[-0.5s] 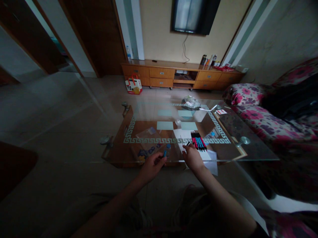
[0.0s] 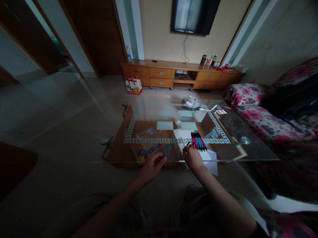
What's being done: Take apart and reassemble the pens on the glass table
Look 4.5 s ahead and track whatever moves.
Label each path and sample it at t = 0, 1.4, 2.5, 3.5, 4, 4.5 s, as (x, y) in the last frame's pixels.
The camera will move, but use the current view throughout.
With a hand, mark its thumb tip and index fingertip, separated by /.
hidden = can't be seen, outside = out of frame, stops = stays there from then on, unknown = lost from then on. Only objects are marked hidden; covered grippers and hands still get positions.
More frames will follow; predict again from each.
thin white ink refill: hidden (185, 148) (170, 145) (176, 147) stops
right hand: (185, 151)/(183, 150) (181, 154)/(182, 156) (171, 156)/(172, 154) (177, 148)/(176, 148) (175, 149)/(172, 150) (175, 148)/(175, 150)

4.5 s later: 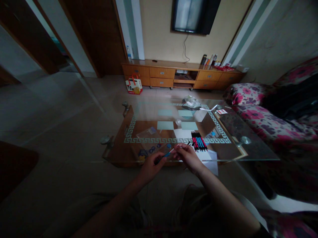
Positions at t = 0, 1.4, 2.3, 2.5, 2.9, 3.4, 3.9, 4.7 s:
blue pen barrel: (167, 155) (167, 157) (168, 160) (167, 161) (168, 164) (166, 161) stops
thin white ink refill: (175, 148) (172, 152) (172, 153) (171, 154) (170, 154) (167, 151) stops
left hand: (166, 159)/(167, 158) (166, 161)/(168, 160) (169, 165)/(169, 164) (170, 167)/(169, 159) (171, 170)/(170, 153) (170, 165)/(168, 151) stops
right hand: (176, 148)/(175, 149) (174, 152)/(173, 152) (171, 155)/(173, 155) (170, 156)/(171, 156) (170, 157)/(169, 158) (180, 145)/(180, 149) (189, 144)/(188, 139) (186, 145)/(184, 144)

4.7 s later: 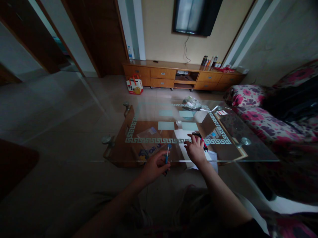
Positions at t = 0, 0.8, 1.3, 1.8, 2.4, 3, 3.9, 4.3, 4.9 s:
left hand: (170, 165)/(169, 153) (171, 169)/(171, 157) (171, 170)/(172, 158) (171, 170)/(172, 158) (171, 170)/(172, 158) (171, 169)/(171, 160) (171, 169)/(171, 159) stops
right hand: (187, 145)/(185, 144) (177, 147)/(177, 145) (175, 150)/(175, 147) (174, 150)/(174, 148) (173, 153)/(173, 149) (173, 154)/(172, 150) (172, 154)/(171, 155) (171, 154)/(171, 155) (186, 146)/(188, 137)

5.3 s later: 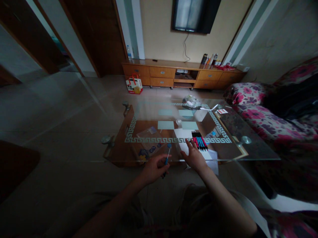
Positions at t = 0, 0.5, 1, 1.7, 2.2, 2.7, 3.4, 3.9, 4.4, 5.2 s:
black pen grip section: (186, 143) (182, 143) (175, 147) (174, 149) (171, 155) (170, 158) stops
right hand: (183, 151)/(186, 140) (183, 144)/(180, 141) (179, 145)/(178, 141) (177, 148)/(175, 143) (174, 152)/(171, 147) (173, 155)/(170, 152) (172, 155)/(172, 155) (171, 155)/(177, 162) (174, 159)/(174, 157) (172, 156)/(172, 156)

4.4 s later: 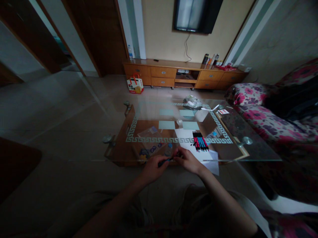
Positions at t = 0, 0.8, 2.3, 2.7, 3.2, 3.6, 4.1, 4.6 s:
blue pen barrel: (166, 160) (166, 159) (166, 160) (167, 160) (173, 156) (174, 159) stops
black pen grip section: (171, 159) (171, 158) (171, 158) (174, 155) (178, 150) (177, 151) (177, 149) (175, 149)
left hand: (168, 162)/(171, 160) (168, 161)/(170, 159) (168, 162)/(170, 160) (168, 163)/(169, 160) (169, 168)/(172, 159) (173, 177)/(173, 162) (173, 177)/(173, 162) (172, 166)/(172, 172)
right hand: (175, 159)/(175, 157) (173, 156)/(173, 156) (173, 156)/(175, 161) (172, 154)/(175, 160) (181, 144)/(181, 149) (178, 147)/(179, 151) (177, 148)/(178, 153) (175, 151)/(176, 155)

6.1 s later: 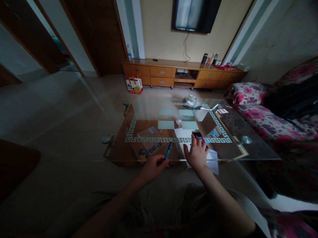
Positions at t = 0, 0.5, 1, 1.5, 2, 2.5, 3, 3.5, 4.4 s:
black pen grip section: (170, 145) (170, 146) (170, 146) (170, 146) (171, 147) (173, 147) (174, 149) stops
right hand: (186, 145)/(193, 136) (182, 144)/(183, 138) (181, 144)/(182, 139) (182, 142)/(183, 144) (182, 143)/(182, 144) (182, 143)/(182, 143) (183, 142)/(183, 139) (182, 143)/(181, 141) (182, 143)/(181, 141)

